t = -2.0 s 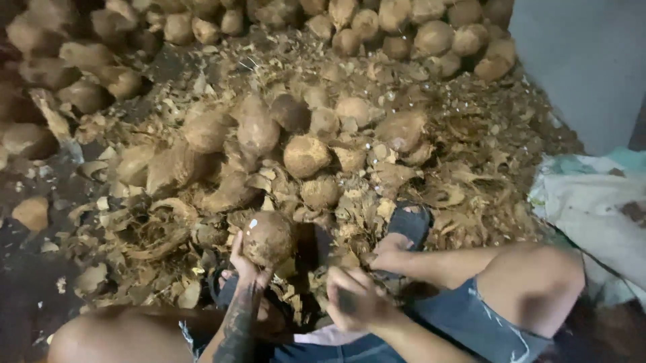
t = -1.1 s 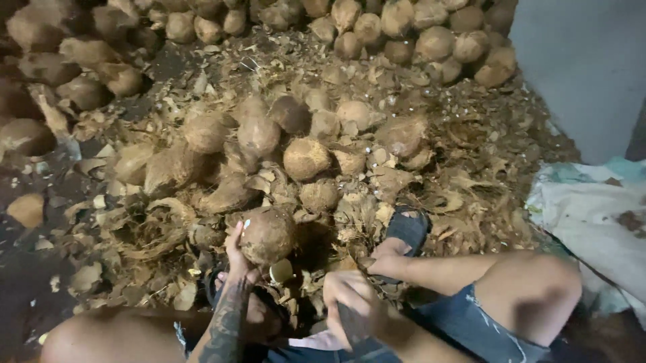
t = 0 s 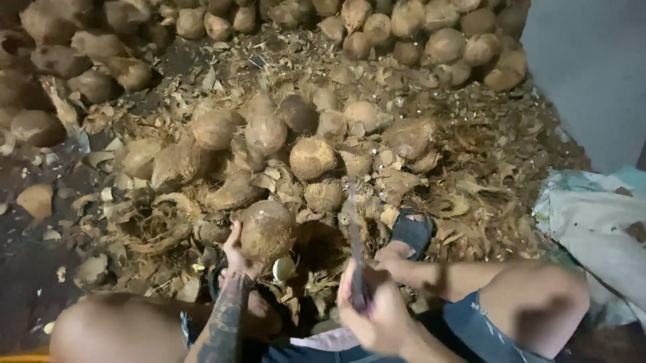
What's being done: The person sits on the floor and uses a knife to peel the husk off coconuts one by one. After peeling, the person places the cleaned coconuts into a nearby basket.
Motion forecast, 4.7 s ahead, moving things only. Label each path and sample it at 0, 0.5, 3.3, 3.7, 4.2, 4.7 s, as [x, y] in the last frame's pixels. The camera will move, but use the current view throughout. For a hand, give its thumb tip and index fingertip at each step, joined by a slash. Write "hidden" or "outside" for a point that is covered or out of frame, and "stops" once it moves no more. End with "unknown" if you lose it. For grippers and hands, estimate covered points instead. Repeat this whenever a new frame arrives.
brown coconut with white patches: [266, 229] [275, 232] [274, 240] [275, 238] [273, 238] [265, 243]
curved-blade knife: [356, 252] [392, 337] [313, 264] [358, 234] [340, 254] [311, 276]
left hand: [234, 221]/[258, 214] [247, 216]/[269, 215] [248, 227]/[269, 227] [248, 220]/[265, 221] [239, 224]/[271, 212] [237, 237]/[252, 228]
right hand: [339, 302]/[345, 301] [338, 319]/[344, 320] [336, 312]/[345, 313] [330, 297]/[335, 297] [327, 305]/[332, 299] [320, 302]/[325, 306]

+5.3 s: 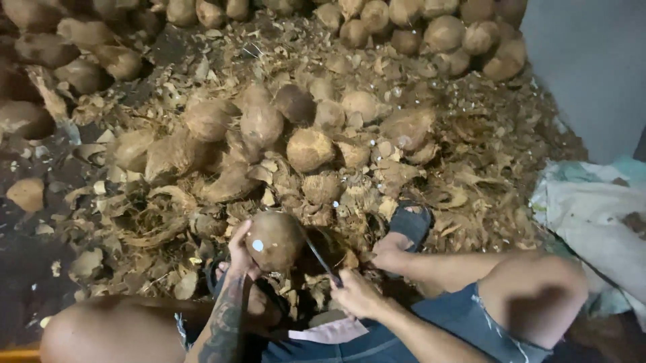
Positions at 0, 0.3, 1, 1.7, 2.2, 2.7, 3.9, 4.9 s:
brown coconut with white patches: [275, 240] [269, 236] [277, 236] [263, 234] [268, 231] [272, 234] [275, 233] [263, 227]
curved-blade knife: [324, 263] [311, 260] [327, 259] [325, 236] [322, 260] [323, 263] [313, 265] [341, 256]
left hand: [246, 222]/[264, 219] [236, 213]/[265, 212] [246, 221]/[265, 214] [226, 223]/[254, 208] [233, 226]/[263, 214] [239, 225]/[263, 215] [243, 225]/[261, 214] [228, 218]/[256, 211]
right hand: [333, 293]/[338, 291] [346, 292]/[336, 268] [334, 291]/[332, 294] [330, 283]/[336, 288] [326, 294]/[332, 297] [329, 301]/[329, 303] [324, 302]/[327, 298] [340, 289]/[343, 289]

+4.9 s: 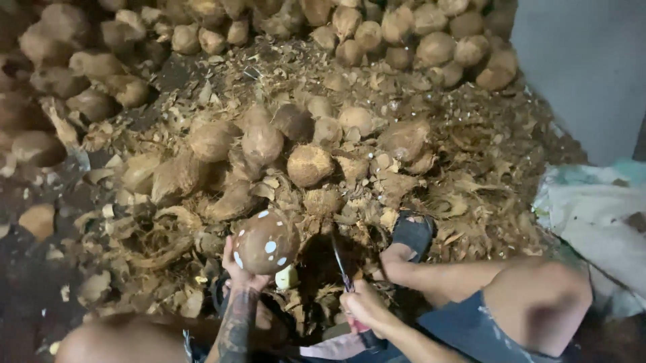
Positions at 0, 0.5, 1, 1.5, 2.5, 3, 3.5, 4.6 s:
brown coconut with white patches: [265, 242] [273, 241] [275, 247] [270, 244] [275, 248] [271, 245] [275, 244] [283, 245]
curved-blade knife: [342, 270] [322, 269] [358, 278] [423, 294] [329, 274] [304, 269] [308, 266] [321, 264]
left hand: [231, 234]/[258, 227] [244, 232]/[265, 224] [249, 238]/[269, 231] [241, 236]/[264, 229] [248, 232]/[271, 228] [248, 235]/[266, 230] [247, 235]/[268, 229] [254, 233]/[281, 230]
right hand: [342, 303]/[345, 303] [336, 300]/[335, 298] [331, 294]/[337, 311] [344, 301]/[349, 317] [336, 303]/[341, 300] [325, 305]/[317, 295] [323, 300]/[323, 302] [333, 289]/[326, 284]

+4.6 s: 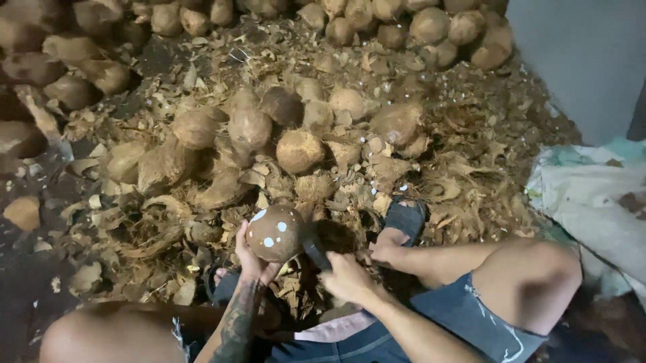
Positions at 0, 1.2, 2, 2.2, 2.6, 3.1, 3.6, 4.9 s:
brown coconut with white patches: [276, 233] [274, 232] [270, 238] [276, 245] [280, 250] [277, 243] [302, 234] [293, 242]
curved-blade knife: [315, 250] [333, 229] [307, 265] [313, 245] [305, 248] [330, 203] [325, 194] [325, 194]
left hand: [245, 223]/[273, 218] [227, 219]/[263, 213] [238, 223]/[268, 221] [249, 227]/[270, 227] [258, 226]/[275, 227] [250, 228]/[267, 227] [297, 227]/[300, 210] [269, 218]/[290, 220]
right hand: [328, 275]/[321, 270] [335, 269]/[341, 272] [322, 292]/[324, 277] [333, 274]/[328, 267] [329, 273]/[325, 260] [335, 237]/[341, 214] [293, 207]/[296, 207] [292, 210]/[281, 212]

